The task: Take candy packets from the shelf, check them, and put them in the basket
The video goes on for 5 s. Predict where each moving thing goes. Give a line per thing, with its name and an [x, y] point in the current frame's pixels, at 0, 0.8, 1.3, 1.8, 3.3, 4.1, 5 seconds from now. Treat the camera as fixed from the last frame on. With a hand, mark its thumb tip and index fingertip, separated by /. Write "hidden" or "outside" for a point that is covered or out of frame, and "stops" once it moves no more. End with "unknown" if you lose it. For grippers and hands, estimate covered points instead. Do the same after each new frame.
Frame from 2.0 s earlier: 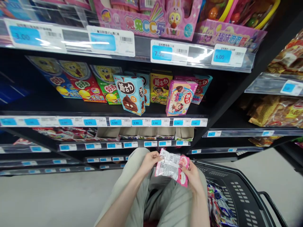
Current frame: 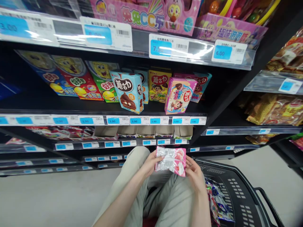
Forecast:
left hand: [165, 157]/[166, 151] [165, 157]/[166, 151] [165, 156]/[165, 149] [165, 157]/[165, 149] [166, 159]/[166, 153] [169, 161]/[168, 154] [159, 150]/[160, 156]
right hand: [184, 167]/[184, 155] [183, 164]/[184, 154] [183, 161]/[184, 154] [183, 160]/[182, 155] [181, 163]/[182, 160] [177, 161]/[179, 157] [177, 158]/[176, 159]

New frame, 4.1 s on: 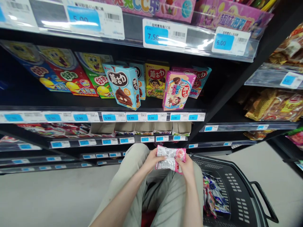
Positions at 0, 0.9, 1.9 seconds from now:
left hand: [167, 158]/[166, 151] [157, 146]/[159, 153] [158, 146]/[157, 154]

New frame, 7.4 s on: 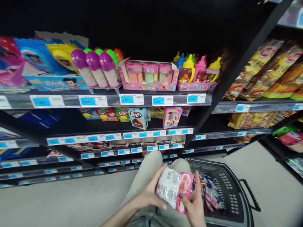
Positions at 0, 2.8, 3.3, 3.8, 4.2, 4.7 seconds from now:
pink and white candy packet: [174, 189] [185, 185] [183, 186] [183, 185] [181, 187] [182, 185]
left hand: [167, 204]/[167, 167] [179, 176]/[179, 178] [177, 175]/[175, 171] [173, 173]/[170, 172] [173, 171]/[167, 173] [172, 164]/[166, 168]

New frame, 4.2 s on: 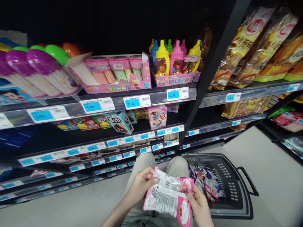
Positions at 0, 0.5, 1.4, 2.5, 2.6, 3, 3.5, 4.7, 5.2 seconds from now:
pink and white candy packet: [169, 196] [169, 193] [172, 190] [171, 193] [171, 193] [173, 193] [175, 194] [170, 206] [172, 201]
left hand: [159, 179]/[154, 182] [157, 172]/[152, 177] [159, 171]/[155, 173] [158, 175]/[153, 177] [158, 176]/[153, 178] [159, 177]/[154, 179] [166, 181]/[167, 178] [157, 183]/[170, 197] [163, 194]/[167, 186]
right hand: [185, 188]/[181, 188] [187, 189]/[182, 183] [197, 201]/[193, 187] [193, 198]/[191, 198] [194, 197]/[192, 198] [195, 194]/[197, 186] [191, 193]/[190, 193] [186, 210]/[179, 209] outside/[189, 194]

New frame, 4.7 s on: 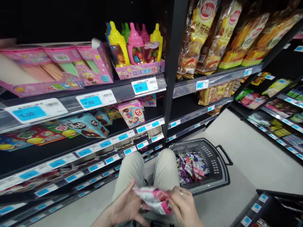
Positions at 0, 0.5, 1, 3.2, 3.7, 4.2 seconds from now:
pink and white candy packet: [154, 199] [156, 193] [164, 186] hidden hidden hidden
red and white candy packet: hidden hidden hidden [19, 189] [27, 193] [111, 208]
left hand: [139, 180]/[155, 190] [147, 189]/[151, 180] [155, 181]/[155, 181] [43, 175]/[43, 175] [28, 194]/[32, 191] [98, 197]/[101, 192]
right hand: [168, 197]/[162, 198] [171, 214]/[170, 182] [176, 185]/[174, 185] unknown

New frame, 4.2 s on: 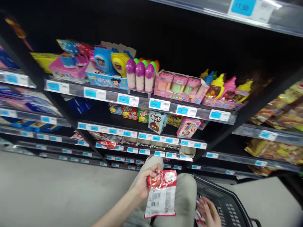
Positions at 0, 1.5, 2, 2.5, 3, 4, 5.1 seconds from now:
red and white candy packet: [161, 193] [182, 215] [185, 221] [184, 220] [183, 217] stops
left hand: [155, 177]/[156, 174] [174, 209]/[178, 204] [179, 216]/[181, 209] [176, 213]/[179, 211] [176, 215]/[177, 212] [175, 206]/[176, 209] [178, 203]/[176, 205]
right hand: [202, 203]/[197, 196] outside/[195, 213] outside/[195, 226] outside/[191, 224] [184, 224]/[182, 213] [186, 212]/[183, 214] [188, 218]/[186, 216]

